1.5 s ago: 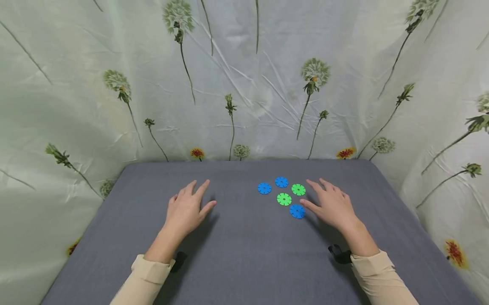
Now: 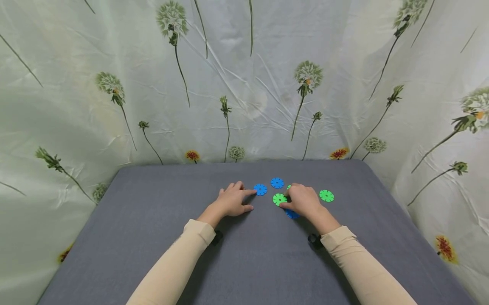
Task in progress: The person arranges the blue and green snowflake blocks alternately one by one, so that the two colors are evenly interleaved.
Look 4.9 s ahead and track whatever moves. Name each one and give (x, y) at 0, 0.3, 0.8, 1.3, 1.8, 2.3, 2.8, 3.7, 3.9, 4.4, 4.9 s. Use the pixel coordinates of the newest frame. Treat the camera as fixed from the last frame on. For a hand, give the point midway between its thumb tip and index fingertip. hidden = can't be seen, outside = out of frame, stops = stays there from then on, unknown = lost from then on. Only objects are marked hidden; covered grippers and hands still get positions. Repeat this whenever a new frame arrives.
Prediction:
blue snowflake block: (260, 189) (260, 189) (258, 194) (253, 199) (246, 203) (239, 207) (239, 206) (238, 204) (238, 204) (237, 206) (215, 197)
left hand: (254, 201) (253, 201) (251, 205) (247, 208) (238, 212) (233, 211) (236, 207) (236, 207) (237, 206) (236, 208) (215, 199)

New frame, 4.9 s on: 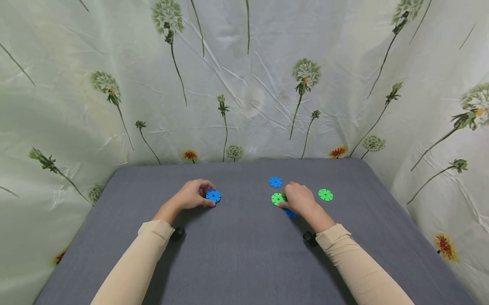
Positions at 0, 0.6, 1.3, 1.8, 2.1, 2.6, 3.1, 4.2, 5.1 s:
green snowflake block: (278, 199) (278, 200) (277, 198) (276, 198) (276, 197) (275, 199) (275, 199) (252, 195) (233, 195)
right hand: (283, 207) (282, 208) (279, 204) (277, 200) (276, 199) (274, 201) (273, 202) (250, 197) (230, 198)

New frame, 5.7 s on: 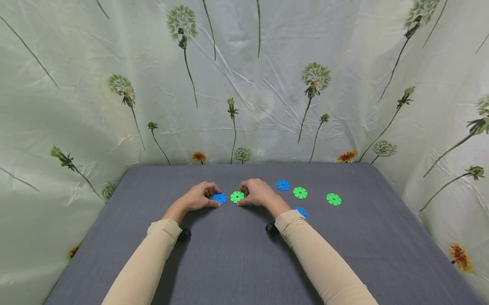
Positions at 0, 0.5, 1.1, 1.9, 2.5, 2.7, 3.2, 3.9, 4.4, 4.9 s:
left hand: (219, 201) (218, 201) (218, 201) (218, 200) (218, 201) (218, 201) (219, 201) (221, 199) (233, 200) (236, 201)
right hand: (235, 200) (234, 201) (234, 201) (235, 200) (234, 200) (234, 200) (235, 200) (261, 187) (280, 185) (281, 185)

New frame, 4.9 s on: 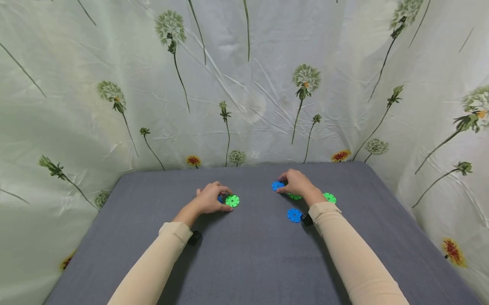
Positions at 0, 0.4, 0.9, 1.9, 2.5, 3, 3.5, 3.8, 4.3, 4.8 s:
blue snowflake block: (278, 186) (278, 186) (277, 186) (278, 190) (272, 192) (261, 197) (252, 201) stops
right hand: (276, 187) (275, 187) (274, 186) (275, 191) (269, 194) (258, 199) (248, 203) stops

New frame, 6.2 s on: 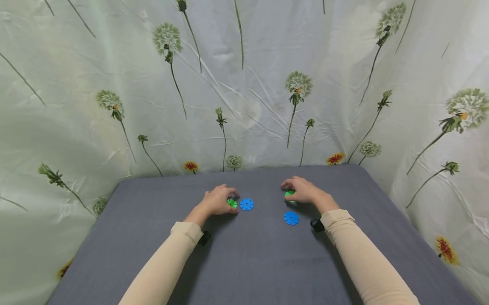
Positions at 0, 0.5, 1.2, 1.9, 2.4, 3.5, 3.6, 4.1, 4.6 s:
right hand: (281, 194) (287, 199) (289, 199) (290, 198) (289, 197) (291, 200) (291, 200) (290, 198) (281, 198)

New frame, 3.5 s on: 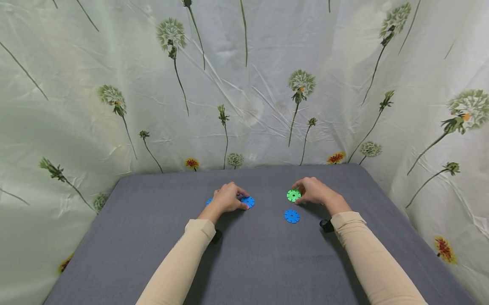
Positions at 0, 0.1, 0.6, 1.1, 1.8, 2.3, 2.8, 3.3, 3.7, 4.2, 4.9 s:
green snowflake block: (293, 196) (293, 196) (292, 194) (284, 193) (269, 199) (264, 201) stops
right hand: (292, 198) (292, 198) (291, 197) (282, 196) (267, 201) (262, 204) stops

